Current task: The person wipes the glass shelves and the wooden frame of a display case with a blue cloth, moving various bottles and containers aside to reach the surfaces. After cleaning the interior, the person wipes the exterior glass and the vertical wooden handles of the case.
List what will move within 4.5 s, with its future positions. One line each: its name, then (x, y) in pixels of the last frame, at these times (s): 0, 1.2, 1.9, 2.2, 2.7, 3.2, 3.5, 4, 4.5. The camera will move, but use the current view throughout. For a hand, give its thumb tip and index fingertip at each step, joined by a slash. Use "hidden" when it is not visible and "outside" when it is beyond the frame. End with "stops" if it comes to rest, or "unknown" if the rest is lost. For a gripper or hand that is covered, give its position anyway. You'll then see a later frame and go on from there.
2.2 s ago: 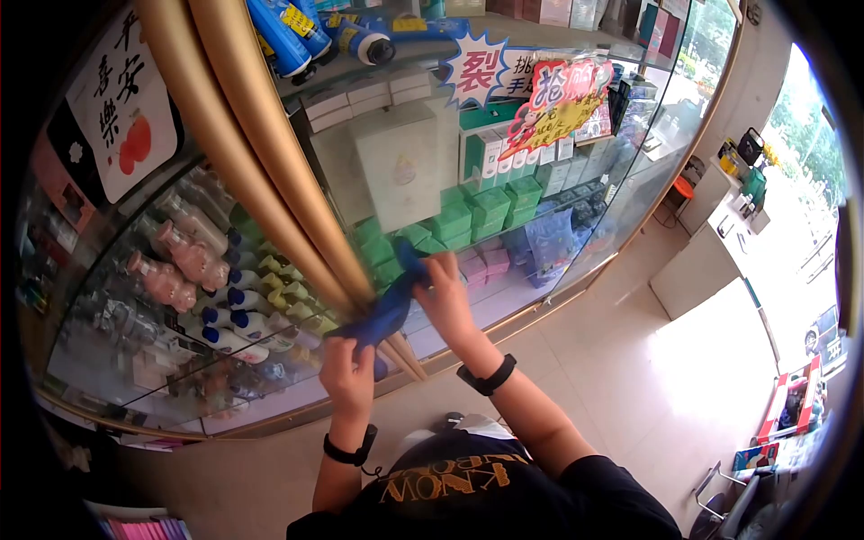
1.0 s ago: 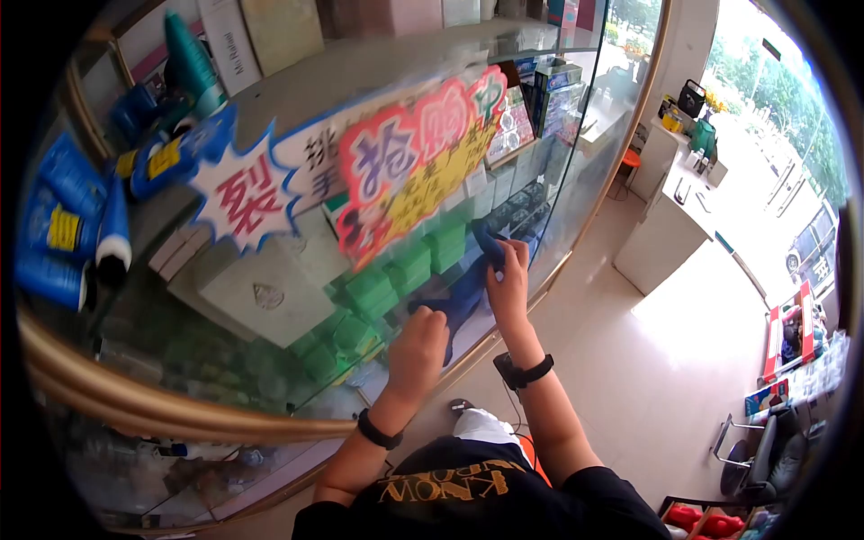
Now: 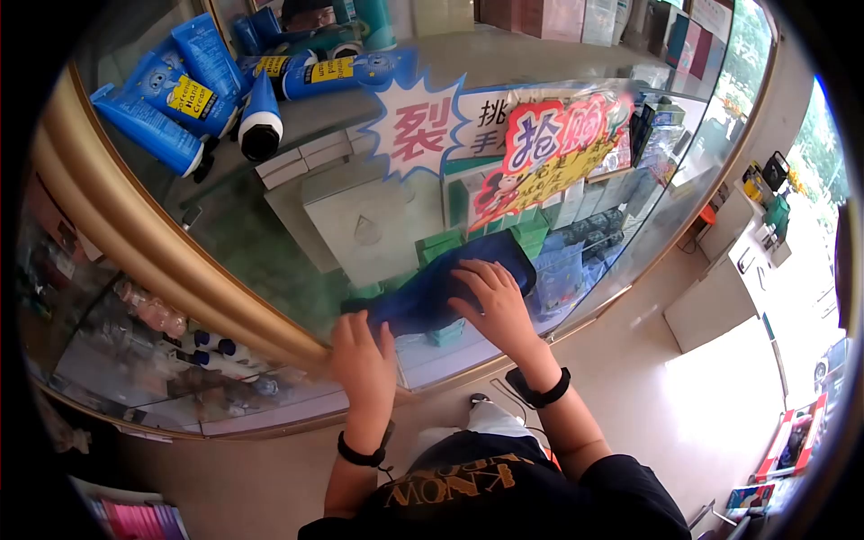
blue cloth: (435, 289) (567, 240) (444, 286) (392, 309) (406, 326) (502, 295) (540, 271) (512, 262) (521, 261)
left hand: (381, 323)/(363, 311) (567, 276)/(569, 244) (435, 331)/(433, 304) (396, 350)/(390, 323) (397, 354)/(389, 327) (471, 302)/(468, 278) (504, 288)/(496, 264) (461, 307)/(453, 285) (478, 297)/(471, 278)
right hand: (453, 298)/(458, 270) (591, 241)/(585, 236) (462, 258)/(440, 249) (398, 272)/(372, 272) (418, 296)/(391, 303) (561, 269)/(545, 264) (589, 252)/(598, 231) (570, 238)/(570, 220) (566, 245)/(573, 224)

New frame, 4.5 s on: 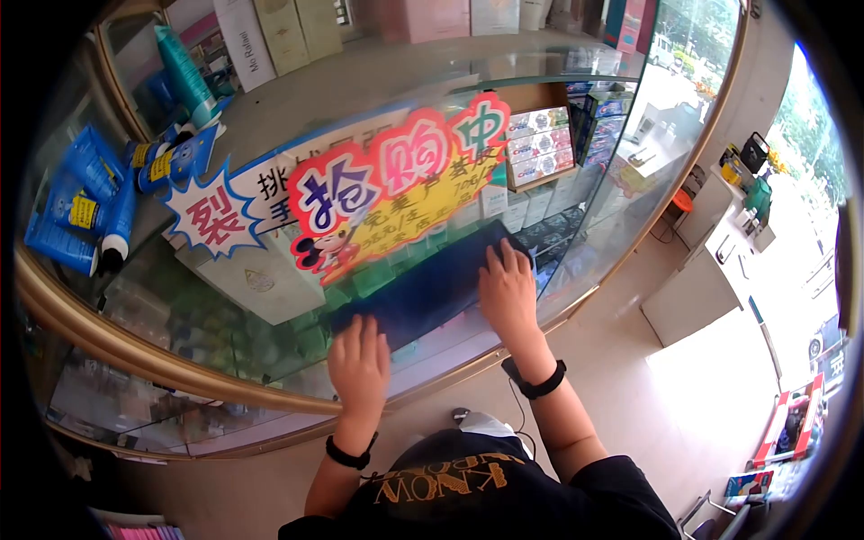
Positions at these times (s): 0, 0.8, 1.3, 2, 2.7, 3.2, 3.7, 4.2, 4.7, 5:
blue cloth: (427, 292) (514, 247) (430, 297) (326, 349) (316, 362) (312, 360) (276, 396) (275, 408) (310, 393) (398, 352)
left hand: (380, 333)/(370, 315) (494, 289)/(491, 261) (388, 342)/(374, 316) (299, 371)/(285, 356) (304, 379)/(290, 365) (302, 372)/(293, 360) (277, 439)/(268, 436) (274, 449)/(265, 448) (285, 441)/(277, 440) (352, 401)/(346, 398)
right hand: (484, 268)/(491, 244) (539, 204)/(551, 188) (494, 268)/(497, 243) (349, 317)/(333, 289) (344, 356)/(322, 345) (327, 346)/(303, 328) (273, 362)/(254, 337) (263, 352)/(254, 325) (325, 364)/(307, 354) (460, 313)/(459, 299)

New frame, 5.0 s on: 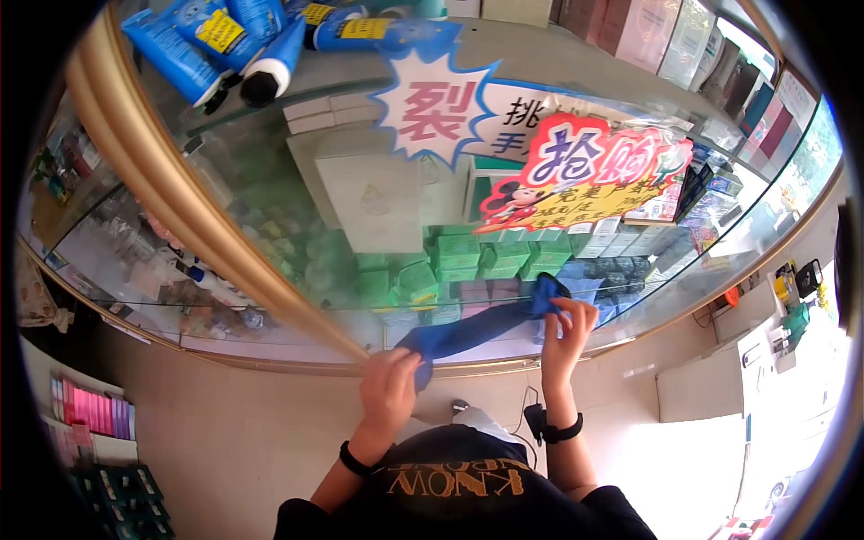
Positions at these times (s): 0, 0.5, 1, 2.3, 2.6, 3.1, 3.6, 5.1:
blue cloth: (481, 327) (500, 285) (364, 287) (576, 327) (530, 366) (478, 319) (425, 333) (522, 316)
left hand: (415, 359)/(415, 354) (465, 324)/(475, 311) (364, 324)/(360, 308) (529, 321)/(539, 304) (484, 363)/(484, 351) (437, 345)/(435, 323) (399, 357)/(391, 335) (486, 340)/(488, 316)
right hand: (546, 312)/(553, 299) (551, 255)/(529, 237) (377, 266)/(370, 249) (622, 320)/(604, 304) (575, 338)/(575, 343) (514, 310)/(529, 300) (452, 346)/(447, 320) (547, 312)/(549, 294)

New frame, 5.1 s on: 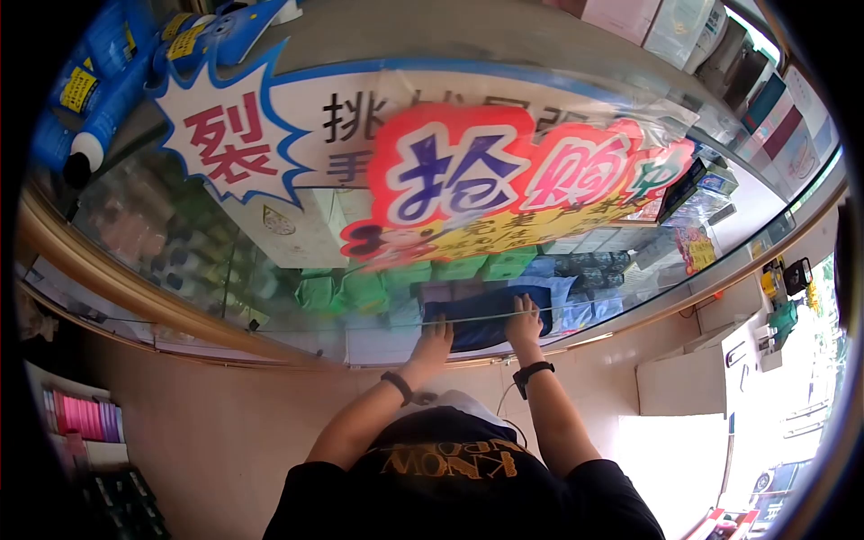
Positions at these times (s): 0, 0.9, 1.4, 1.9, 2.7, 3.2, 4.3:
blue cloth: (483, 319) (444, 336) (398, 340) (376, 342) (416, 337) (482, 340) (418, 331)
left hand: (445, 344)/(446, 319) (401, 360)/(401, 340) (353, 362)/(350, 344) (340, 370)/(333, 354) (376, 369)/(373, 336) (467, 327)/(474, 304) (377, 358)/(364, 334)
right hand: (511, 314)/(514, 294) (490, 331)/(506, 335) (452, 341)/(445, 326) (384, 335)/(385, 324) (431, 335)/(432, 321) (503, 336)/(501, 331) (448, 318)/(464, 294)

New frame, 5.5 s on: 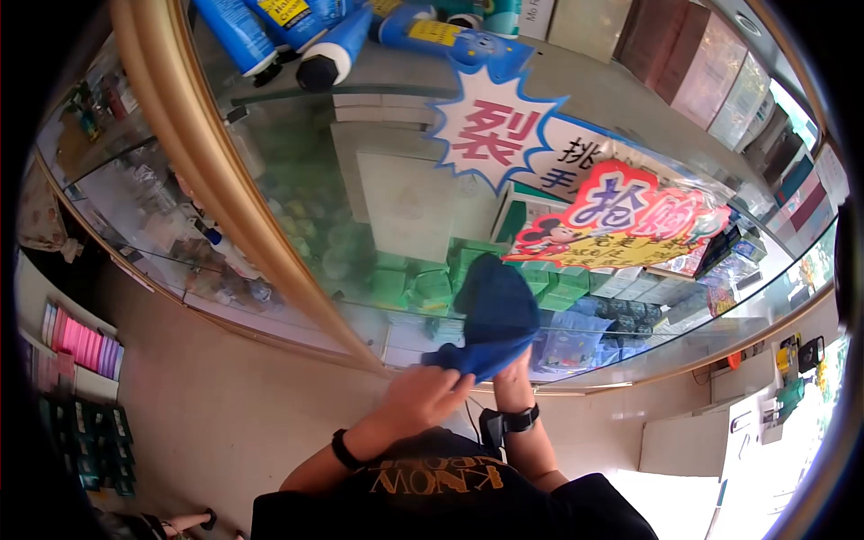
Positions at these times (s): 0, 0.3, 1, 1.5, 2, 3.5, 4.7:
blue cloth: (493, 321) (389, 331) (528, 368) (503, 354) (339, 344) (607, 319) (523, 314)
left hand: (454, 391)/(472, 376) (358, 380)/(360, 373) (433, 386)/(451, 368) (414, 386)/(427, 374) (276, 388)/(279, 376) (561, 336)/(573, 329) (440, 318)/(444, 299)
right hand: (522, 304)/(508, 281) (421, 299)/(393, 291) (590, 360)/(607, 340) (554, 321)/(574, 297) (367, 323)/(359, 289) (643, 291)/(661, 285) (588, 311)/(607, 291)

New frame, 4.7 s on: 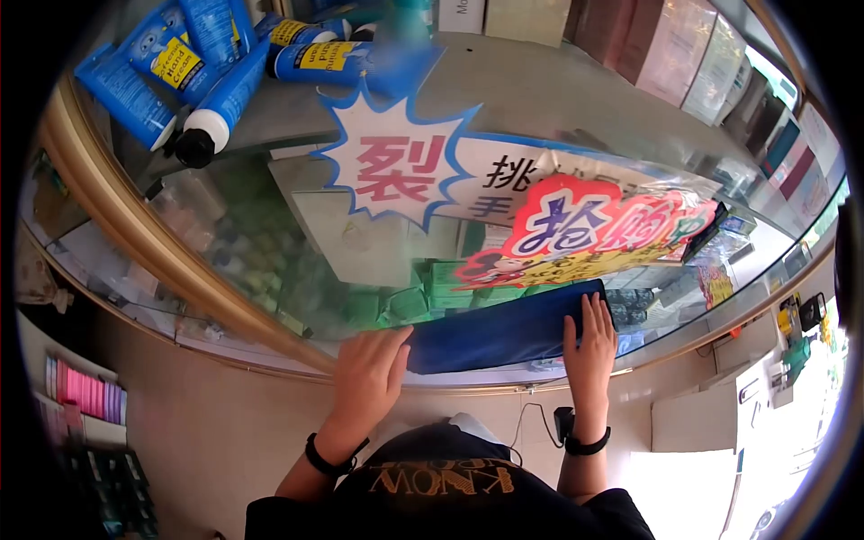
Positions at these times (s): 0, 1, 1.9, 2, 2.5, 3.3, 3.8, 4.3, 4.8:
blue cloth: (497, 332) (521, 323) (413, 335) (446, 333) (543, 332) (451, 312) (356, 328) (446, 338) (529, 338)
left hand: (407, 348)/(408, 329) (449, 323)/(440, 297) (377, 348)/(371, 320) (409, 353)/(407, 324) (516, 359)/(531, 325) (454, 371)/(476, 345) (359, 367)/(365, 336) (415, 352)/(423, 318) (485, 327)/(492, 297)
right hand: (569, 317)/(588, 293) (598, 323)/(606, 298) (468, 356)/(468, 319) (516, 351)/(518, 322) (597, 346)/(610, 342) (449, 295)/(428, 286) (377, 307)/(350, 309) (482, 331)/(472, 320) (597, 342)/(619, 331)

